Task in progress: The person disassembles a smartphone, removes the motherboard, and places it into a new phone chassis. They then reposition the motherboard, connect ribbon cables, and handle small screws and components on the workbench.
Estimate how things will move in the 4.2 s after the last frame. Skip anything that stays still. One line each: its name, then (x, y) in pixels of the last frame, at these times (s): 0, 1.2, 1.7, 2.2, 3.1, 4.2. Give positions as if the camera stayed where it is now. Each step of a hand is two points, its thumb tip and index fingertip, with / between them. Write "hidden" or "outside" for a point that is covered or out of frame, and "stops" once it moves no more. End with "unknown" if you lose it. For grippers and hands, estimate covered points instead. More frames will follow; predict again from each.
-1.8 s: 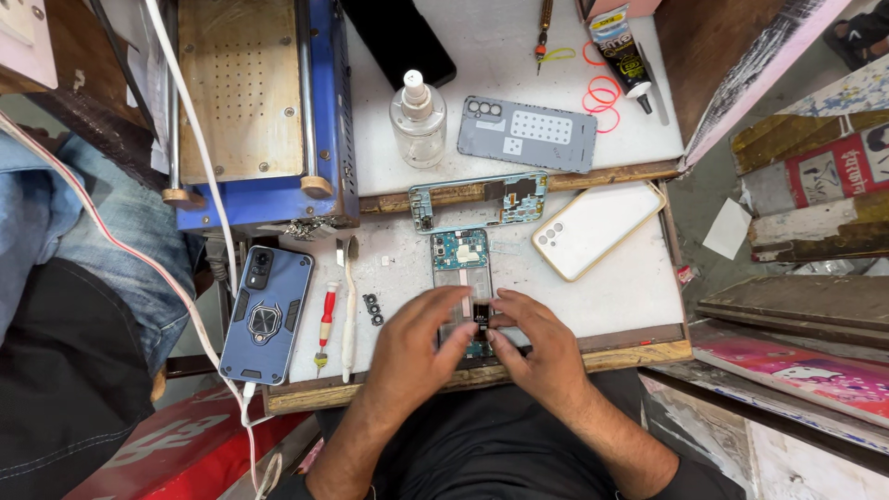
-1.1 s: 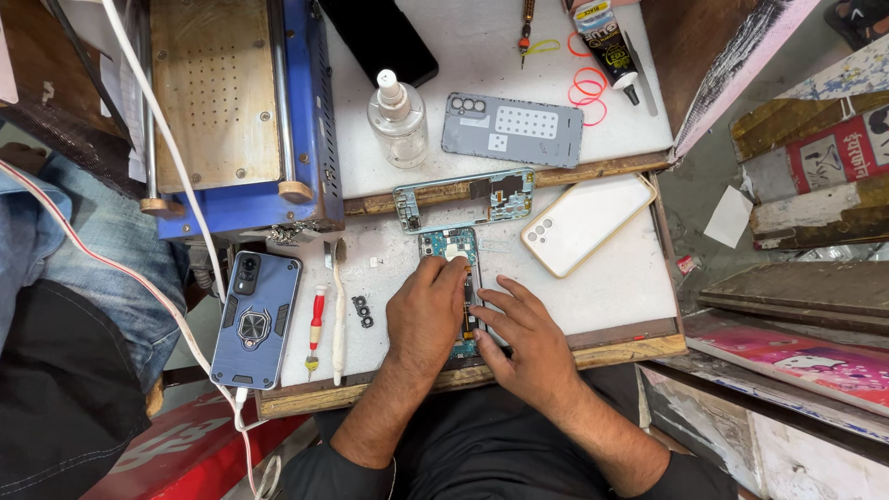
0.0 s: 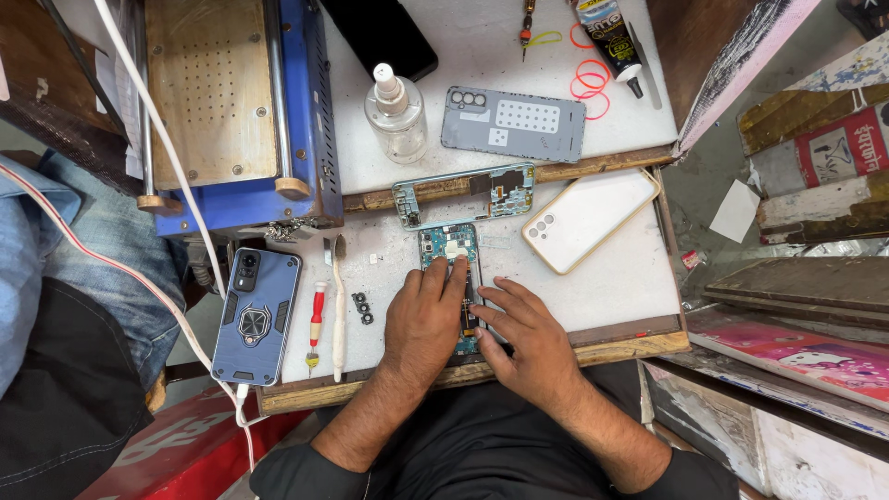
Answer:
left hand: (453, 299)/(458, 258) (454, 299)/(459, 259) (461, 293)/(462, 262) (334, 324)/(330, 301) (372, 337)/(369, 315) (446, 357)/(445, 345)
right hand: (480, 333)/(475, 309) (479, 335)/(474, 309) (480, 334)/(475, 312) (490, 333)/(479, 315) (511, 441)/(498, 429) (482, 368)/(477, 345)

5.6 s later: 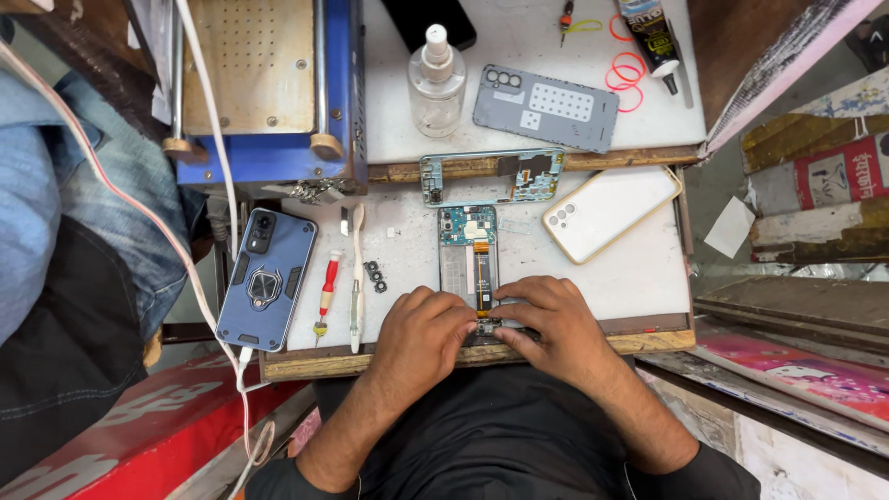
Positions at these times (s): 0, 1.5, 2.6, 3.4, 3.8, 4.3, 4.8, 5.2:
white toothbrush: (357, 278) (357, 278) (384, 48) hidden hidden hidden (381, 290) (486, 332)
small teal circuit board: (481, 329) (522, 276) (528, 281) (532, 275) (530, 278) (530, 275) (540, 282) (538, 281)
left hand: (471, 328)/(471, 318) (433, 288)/(420, 262) (400, 60)/outside (446, 6)/(451, 11) (451, 2)/(455, 10) (447, 0)/outside (378, 269)/(385, 242) (478, 355)/(499, 317)
right hand: (498, 339)/(496, 315) (557, 252)/(531, 228) (558, 249)/(526, 245) (565, 244)/(532, 240) (563, 247)/(532, 243) (555, 243)/(525, 235) (559, 250)/(542, 239) (588, 254)/(542, 238)

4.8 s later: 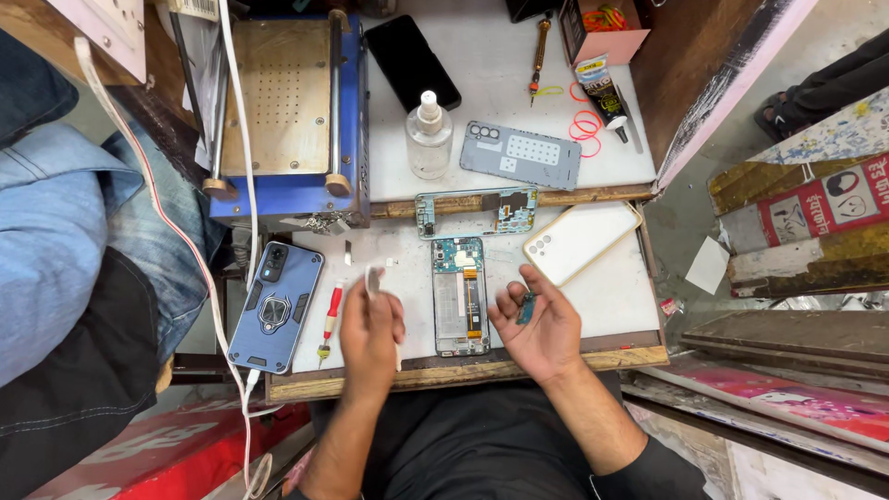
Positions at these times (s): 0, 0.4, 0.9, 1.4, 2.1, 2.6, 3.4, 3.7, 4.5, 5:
white toothbrush: (383, 314) (478, 350) (487, 343) (490, 340) (489, 327) (490, 353) (485, 322) (503, 322) (500, 352) (499, 361)
small teal circuit board: (526, 308) (523, 303) (521, 310) (519, 296) (516, 310) (521, 303) (505, 309) (514, 315) (535, 330) (536, 332)
left hand: (381, 295)/(387, 271) (471, 374)/(489, 334) (480, 366)/(506, 316) (483, 370)/(508, 318) (490, 365)/(507, 316) (485, 369)/(504, 319) (502, 342)/(485, 314) (518, 334)/(500, 312) (498, 384)/(515, 333) (499, 387)/(521, 339)
right hand: (542, 280)/(527, 271) (566, 279)/(525, 266) (574, 286)/(513, 269) (586, 283)/(513, 260) (577, 287)/(505, 259) (588, 289)/(515, 252) (569, 286)/(509, 252) (561, 287)/(512, 266) (559, 284)/(522, 283) (561, 288)/(520, 311)

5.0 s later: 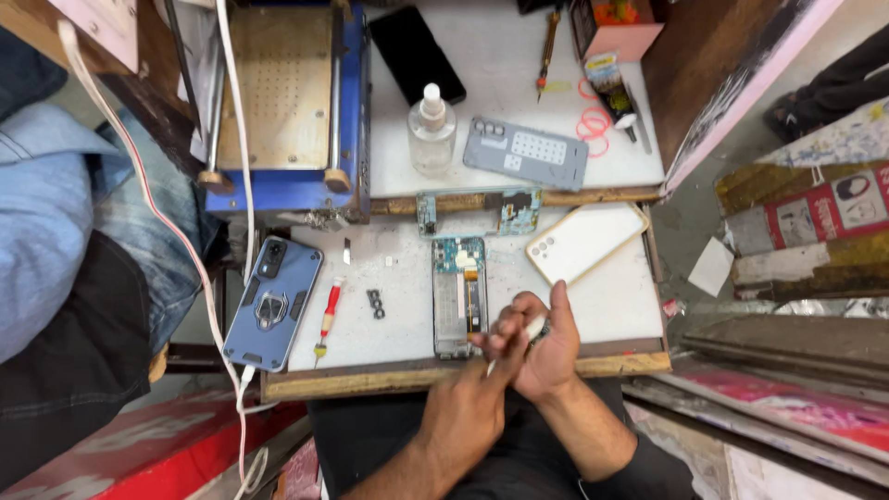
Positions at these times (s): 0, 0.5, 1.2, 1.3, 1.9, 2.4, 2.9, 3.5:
white toothbrush: (500, 360) (502, 370) (501, 354) (490, 363) (498, 367) (508, 353) (396, 317) (275, 279)
small teal circuit board: (539, 331) (544, 333) (541, 329) (547, 325) (552, 324) (549, 328) (548, 320) (564, 328)
left hand: (499, 386)/(524, 339) (501, 382)/(530, 338) (492, 378)/(523, 335) (491, 379)/(522, 334) (500, 375)/(527, 334) (506, 377)/(530, 334) (405, 375)/(410, 332) (314, 312)/(267, 281)
right hand: (565, 286)/(523, 310) (590, 287)/(534, 308) (585, 287)/(524, 303) (597, 277)/(546, 292) (595, 276)/(545, 298) (565, 281)/(530, 311) (570, 278)/(540, 283) (590, 285)/(557, 289)

